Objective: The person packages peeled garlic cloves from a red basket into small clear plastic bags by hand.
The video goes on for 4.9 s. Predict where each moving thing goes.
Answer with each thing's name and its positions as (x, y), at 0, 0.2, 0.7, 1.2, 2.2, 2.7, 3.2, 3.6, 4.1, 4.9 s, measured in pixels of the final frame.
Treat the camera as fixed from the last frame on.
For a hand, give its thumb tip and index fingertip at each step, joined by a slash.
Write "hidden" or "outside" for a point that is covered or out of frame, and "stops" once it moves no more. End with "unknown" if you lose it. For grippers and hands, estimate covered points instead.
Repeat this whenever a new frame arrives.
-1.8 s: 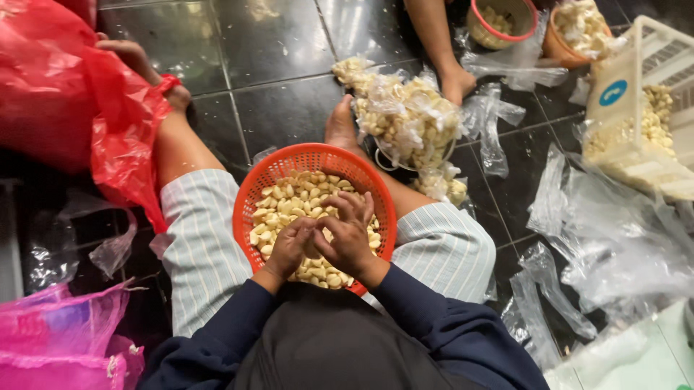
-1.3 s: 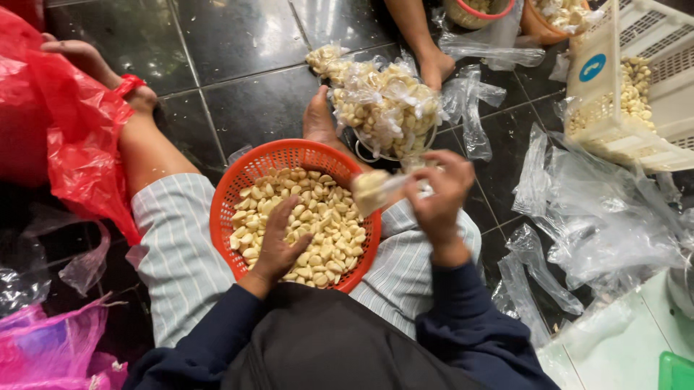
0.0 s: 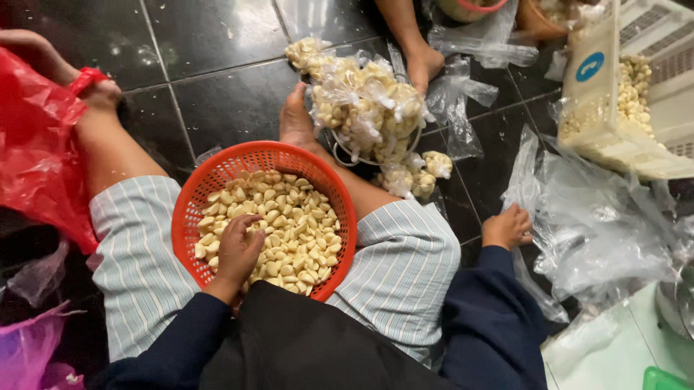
small clear plastic bag: (523, 184) (517, 189) (434, 162) (286, 200) (216, 206) (240, 199) (236, 211) (211, 209) (206, 207) (235, 208)
left hand: (263, 232)/(260, 217) (261, 232)/(259, 218) (284, 237)/(276, 218) (243, 239)/(241, 232) (262, 247)/(257, 245) (268, 250)/(256, 234) (260, 249)/(251, 229) (211, 230)/(207, 225) (201, 231)/(196, 225) (235, 232)/(229, 223)
right hand: (496, 217)/(513, 208) (483, 224)/(491, 224) (407, 174)/(406, 167) (260, 235)/(257, 229) (273, 234)/(271, 228) (267, 229)/(267, 227) (268, 224)/(265, 223) (271, 210)/(271, 193) (235, 279)/(231, 233) (265, 279)/(265, 251)

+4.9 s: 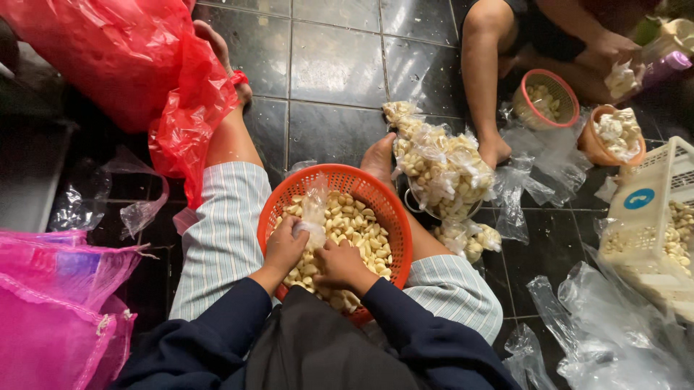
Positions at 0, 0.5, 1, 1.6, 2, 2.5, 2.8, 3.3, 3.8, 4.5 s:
small clear plastic bag: (313, 211) (321, 210) (320, 209) (341, 215) (335, 214) (335, 221) (338, 223) stops
left hand: (305, 232)/(300, 223) (322, 235)/(317, 224) (322, 233)/(318, 228) (324, 236)/(321, 232) (311, 226)/(306, 221) (314, 232)/(311, 229) (322, 237)/(322, 233) (322, 243)/(321, 236) (313, 233)/(312, 227) (313, 230)/(312, 226)
right hand: (313, 282)/(319, 258) (331, 243)/(333, 233) (334, 238)/(334, 222) (325, 243)/(337, 225) (309, 286)/(329, 258) (332, 286)/(329, 267) (332, 254)/(331, 239) (324, 248)/(333, 227) (336, 234)/(345, 226) (304, 288)/(326, 254)

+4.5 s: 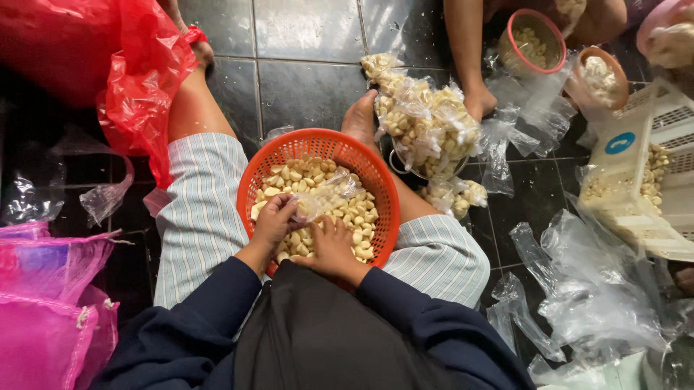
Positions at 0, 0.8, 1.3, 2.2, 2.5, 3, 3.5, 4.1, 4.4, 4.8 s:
small clear plastic bag: (325, 195) (327, 195) (328, 193) (326, 198) (328, 198) (328, 200) (315, 204) (310, 198) (309, 206) (324, 179)
left hand: (296, 202)/(294, 198) (296, 202)/(294, 195) (305, 207)/(304, 197) (291, 200)/(291, 192) (298, 202)/(291, 191) (303, 203)/(295, 192) (304, 201)/(302, 193) (300, 199)/(286, 174) (326, 231)/(305, 177) (319, 202)/(320, 199)
right hand: (291, 261)/(311, 225) (310, 253)/(314, 238) (324, 220)/(310, 190) (325, 234)/(340, 216) (309, 261)/(317, 242) (320, 254)/(317, 247) (318, 203)/(308, 194) (327, 190)/(329, 188) (317, 201)/(318, 195) (340, 205)/(359, 169)

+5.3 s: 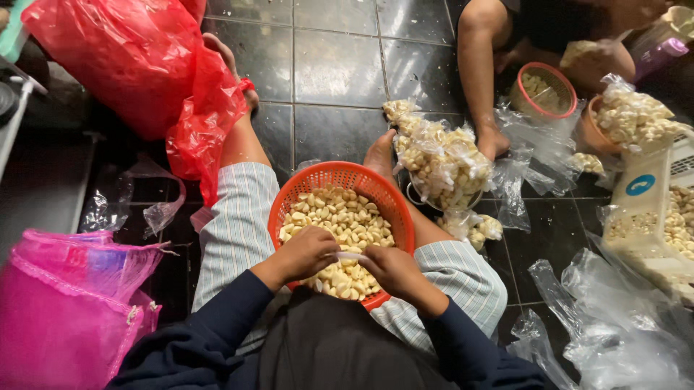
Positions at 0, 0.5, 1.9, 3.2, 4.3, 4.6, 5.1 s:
small clear plastic bag: (345, 258) (357, 243) (313, 216) (323, 231) (472, 223) (474, 235) (474, 235)
small clear plastic bag: hidden hidden hidden hidden (562, 284) (562, 284) (540, 276)
left hand: (338, 258)/(336, 253) (335, 237)/(339, 231) (317, 233)/(315, 227) (320, 227)/(314, 227) (333, 249)/(332, 225) (329, 247)/(329, 229) (330, 242)/(331, 229)
right hand: (358, 261)/(365, 262) (332, 277)/(328, 272) (325, 223)/(330, 224) (323, 232)/(328, 239) (486, 205)/(489, 204) (517, 251)/(527, 243) (527, 266)/(529, 266)

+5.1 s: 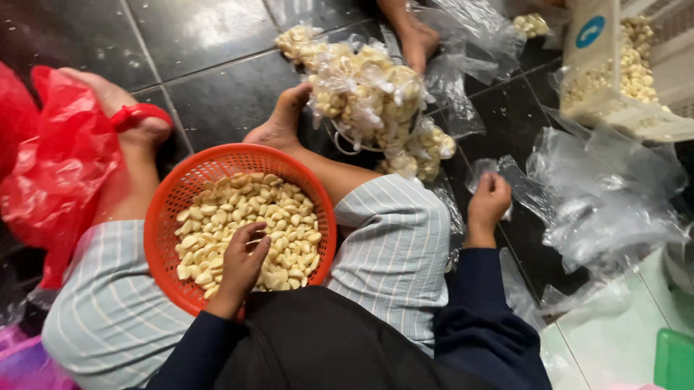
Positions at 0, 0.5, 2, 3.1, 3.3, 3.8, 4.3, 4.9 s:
small clear plastic bag: (501, 182) (245, 204) (191, 197) (228, 207) stops
left hand: (267, 239)/(263, 224) (221, 245)/(221, 239) (194, 236)/(193, 233) (233, 232)/(229, 232) (243, 235)/(236, 230) (233, 231)/(227, 229) (242, 232)/(232, 233) (250, 233)/(249, 226)
right hand: (485, 177)/(487, 177) (244, 240)/(243, 234) (236, 295)/(228, 268) (247, 235)/(239, 220) (241, 240)/(241, 222) (256, 223)/(265, 208) (274, 284)/(262, 255) (255, 246)/(243, 220)

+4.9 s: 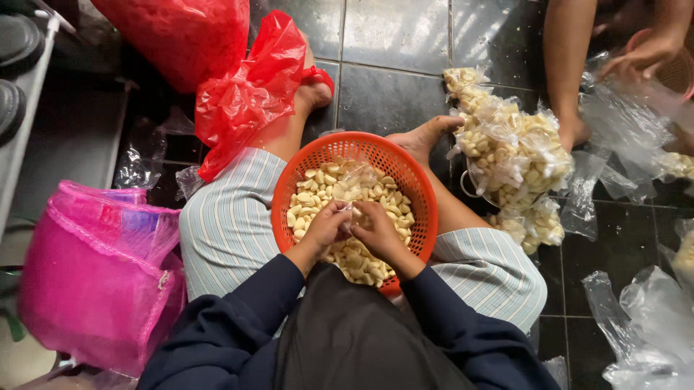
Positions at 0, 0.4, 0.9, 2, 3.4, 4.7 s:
small clear plastic bag: (352, 186) (357, 187) (367, 192) (357, 195) stops
left hand: (350, 215)/(349, 209) (351, 217)/(349, 211) (358, 222)/(355, 211) (335, 202)/(334, 198) (347, 210)/(340, 194) (343, 205)/(334, 189)
right hand: (352, 228)/(353, 202) (352, 220)/(358, 199) (362, 217)/(370, 213) (369, 215)/(369, 207) (369, 206)/(359, 197) (381, 226)/(376, 218)

